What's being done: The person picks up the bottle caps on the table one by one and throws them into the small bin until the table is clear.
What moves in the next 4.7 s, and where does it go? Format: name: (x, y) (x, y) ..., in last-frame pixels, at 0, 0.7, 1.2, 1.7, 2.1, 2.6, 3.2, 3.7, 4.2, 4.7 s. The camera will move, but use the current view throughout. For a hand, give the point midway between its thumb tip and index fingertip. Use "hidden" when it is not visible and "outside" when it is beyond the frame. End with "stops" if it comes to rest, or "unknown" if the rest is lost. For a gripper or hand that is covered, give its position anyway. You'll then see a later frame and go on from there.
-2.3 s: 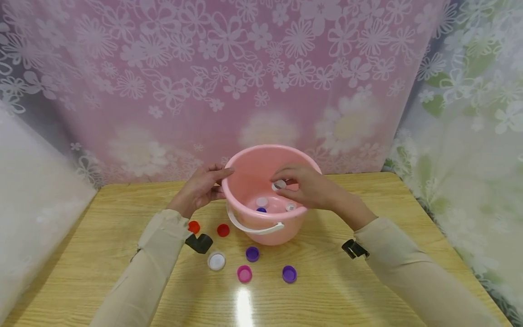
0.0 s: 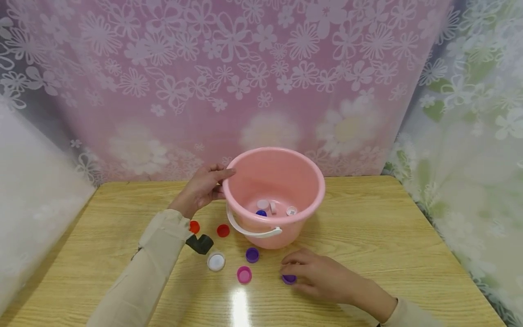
purple bottle cap: (289, 276) (290, 281) (299, 271) (318, 203) (308, 161) (284, 161) (279, 167) (277, 178) (282, 206) (282, 206)
right hand: (291, 281) (289, 284) (301, 276) (321, 207) (310, 163) (287, 164) (280, 170) (280, 170) (304, 152) (318, 164)

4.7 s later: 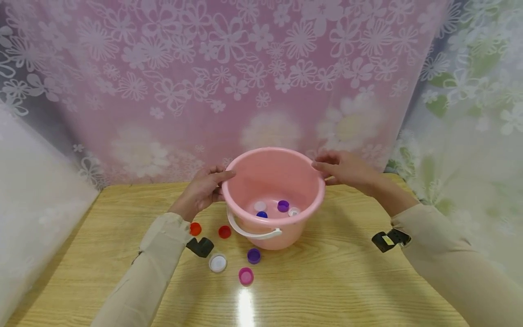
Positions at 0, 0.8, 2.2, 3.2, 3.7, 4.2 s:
orange bottle cap: (195, 229) (195, 229) (195, 225) (192, 200) (209, 165) (247, 168)
left hand: (239, 172) (239, 173) (207, 228) (205, 201) (222, 167) (260, 172)
right hand: (317, 164) (320, 175) stops

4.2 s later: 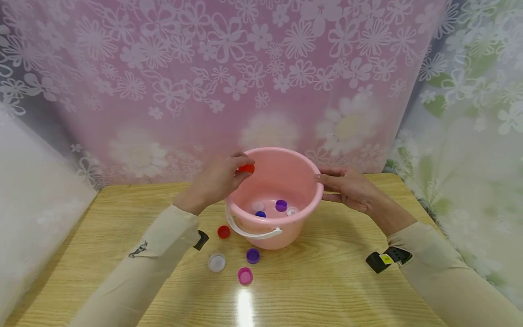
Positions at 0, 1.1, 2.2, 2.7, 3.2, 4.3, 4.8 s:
orange bottle cap: (246, 168) (261, 181) (273, 200) stops
red bottle cap: (224, 232) (224, 232) (224, 232) (223, 231) (224, 229) (203, 155) (236, 159)
left hand: (259, 172) (274, 182) (225, 201) (233, 235) (231, 234) (215, 155) (248, 162)

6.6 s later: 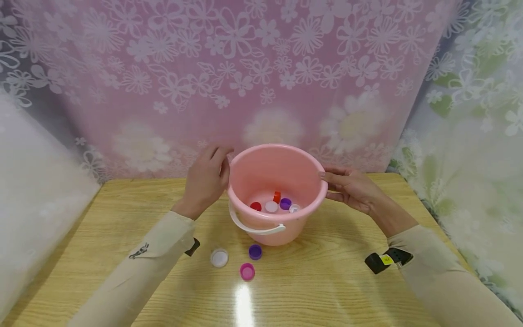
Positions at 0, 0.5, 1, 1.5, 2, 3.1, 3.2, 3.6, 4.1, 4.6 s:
large white bottle cap: (219, 258) (219, 258) (220, 258) (221, 257) (219, 258) (225, 170) (231, 168) (250, 168) (261, 176) (263, 181)
left hand: (236, 155) (228, 219) (233, 258) (230, 259) (229, 258) (238, 169) (245, 168) (265, 170) (275, 177) (277, 182)

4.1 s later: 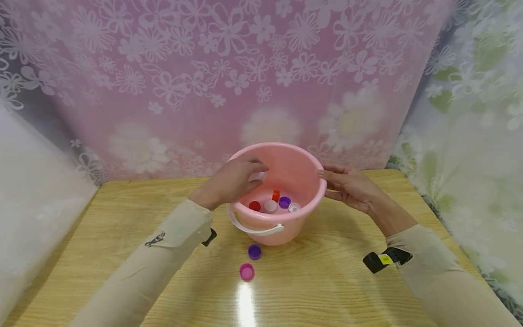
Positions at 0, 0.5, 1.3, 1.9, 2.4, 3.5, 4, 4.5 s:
large white bottle cap: (258, 176) (260, 181) (273, 209) stops
left hand: (273, 177) (275, 181) (268, 169) (235, 179) (247, 239) (257, 277) (255, 276) (247, 276)

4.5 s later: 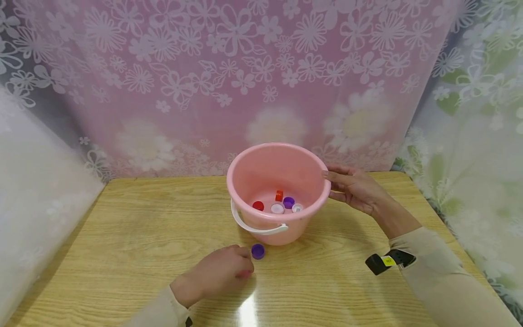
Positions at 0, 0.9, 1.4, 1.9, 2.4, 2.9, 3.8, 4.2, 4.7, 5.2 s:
pink bottle cap: (245, 273) (218, 179) (251, 165) (264, 170) (264, 172) hidden hidden hidden hidden hidden
left hand: (250, 275) (231, 187) (264, 172) (278, 175) (278, 176) (279, 170) (234, 177) (246, 234) (270, 260) (262, 258)

